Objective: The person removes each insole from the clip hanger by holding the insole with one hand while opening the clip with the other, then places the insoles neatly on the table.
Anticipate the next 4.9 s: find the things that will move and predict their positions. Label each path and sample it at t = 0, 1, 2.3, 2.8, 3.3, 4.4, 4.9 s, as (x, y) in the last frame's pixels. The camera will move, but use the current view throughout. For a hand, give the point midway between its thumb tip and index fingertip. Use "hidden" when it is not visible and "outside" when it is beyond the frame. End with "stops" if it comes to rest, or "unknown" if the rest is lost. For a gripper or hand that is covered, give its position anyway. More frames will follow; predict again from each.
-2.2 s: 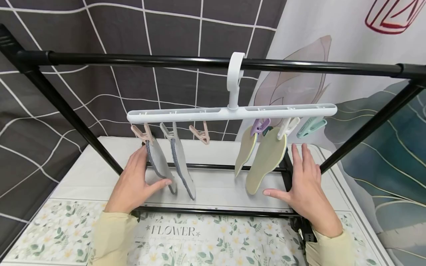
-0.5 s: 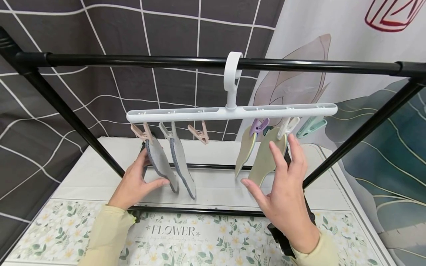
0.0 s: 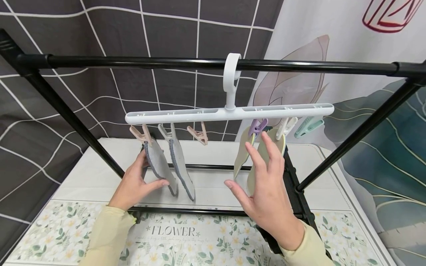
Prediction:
right hand: (240, 163) (188, 163) (138, 149) (136, 143) (133, 137) stops

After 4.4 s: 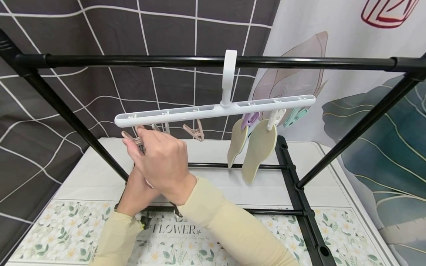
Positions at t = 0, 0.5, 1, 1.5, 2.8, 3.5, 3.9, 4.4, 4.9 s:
gray-blue plush insole: hidden hidden hidden hidden (155, 189) (158, 189) (160, 193) (158, 202) (164, 216)
white clip hanger with pastel clips: (222, 110) (222, 109) (224, 109) (224, 108) (228, 109) (233, 110) stops
left hand: (164, 165) (161, 166) (162, 166) (162, 166) (158, 185) (152, 197) (151, 203) (145, 213) (154, 226)
right hand: (132, 135) (134, 134) (138, 135) (138, 135) (141, 134) (145, 134) stops

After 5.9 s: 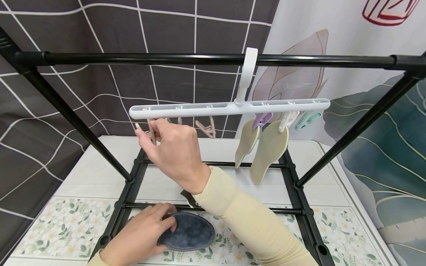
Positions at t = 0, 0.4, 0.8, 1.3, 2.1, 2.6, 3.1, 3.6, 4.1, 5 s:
left hand: (172, 243) (176, 245) (176, 245) (176, 244) (176, 246) (178, 244) (183, 235) (184, 214) (182, 183) (192, 176)
right hand: (147, 133) (146, 134) (146, 135) (145, 134) (142, 131) (141, 121) (150, 121) (187, 126) (212, 132) (206, 143)

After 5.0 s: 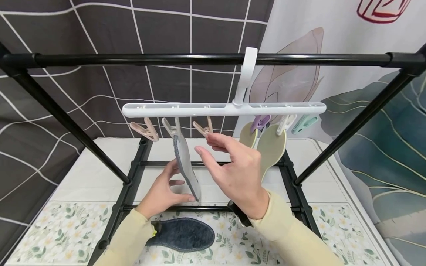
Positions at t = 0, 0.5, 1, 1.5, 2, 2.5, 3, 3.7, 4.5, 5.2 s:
gray-blue plush insole: (186, 165) (186, 170) (188, 178) (190, 180) (191, 181) (190, 179) (188, 177) (186, 174) stops
left hand: (190, 177) (195, 176) (195, 178) (196, 181) (195, 183) (195, 184) (195, 183) (192, 186) (193, 190) (183, 190)
right hand: (204, 143) (180, 135) (170, 129) (169, 124) (168, 124) (169, 123) (171, 123) (172, 122) (174, 120) (179, 120)

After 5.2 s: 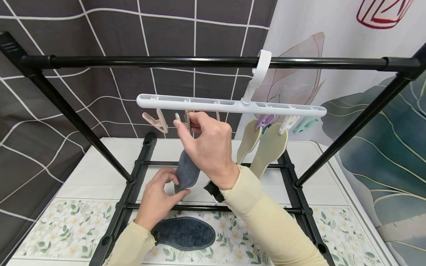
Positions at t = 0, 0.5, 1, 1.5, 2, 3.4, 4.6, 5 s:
gray-blue plush insole: (187, 170) (189, 177) (187, 185) (183, 195) (179, 210) (176, 251) (173, 259) (173, 260)
white clip hanger with pastel clips: (239, 106) (245, 106) (245, 106) (246, 106) (247, 107) (250, 106) stops
left hand: (185, 189) (177, 192) (172, 199) (165, 211) (161, 223) (159, 257) (161, 265) (162, 264)

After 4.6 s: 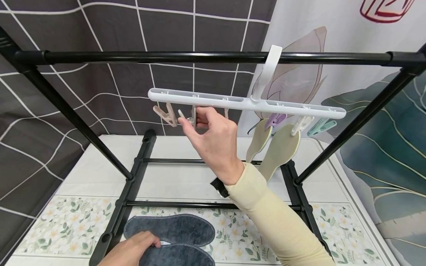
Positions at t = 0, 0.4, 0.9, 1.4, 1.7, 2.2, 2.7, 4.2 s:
left hand: (161, 263) (162, 262) (163, 261) (167, 251) (172, 243) (179, 218) (183, 191) (248, 143)
right hand: (188, 116) (188, 116) (189, 115) (194, 118) (198, 120) (219, 129) (243, 132) (277, 122)

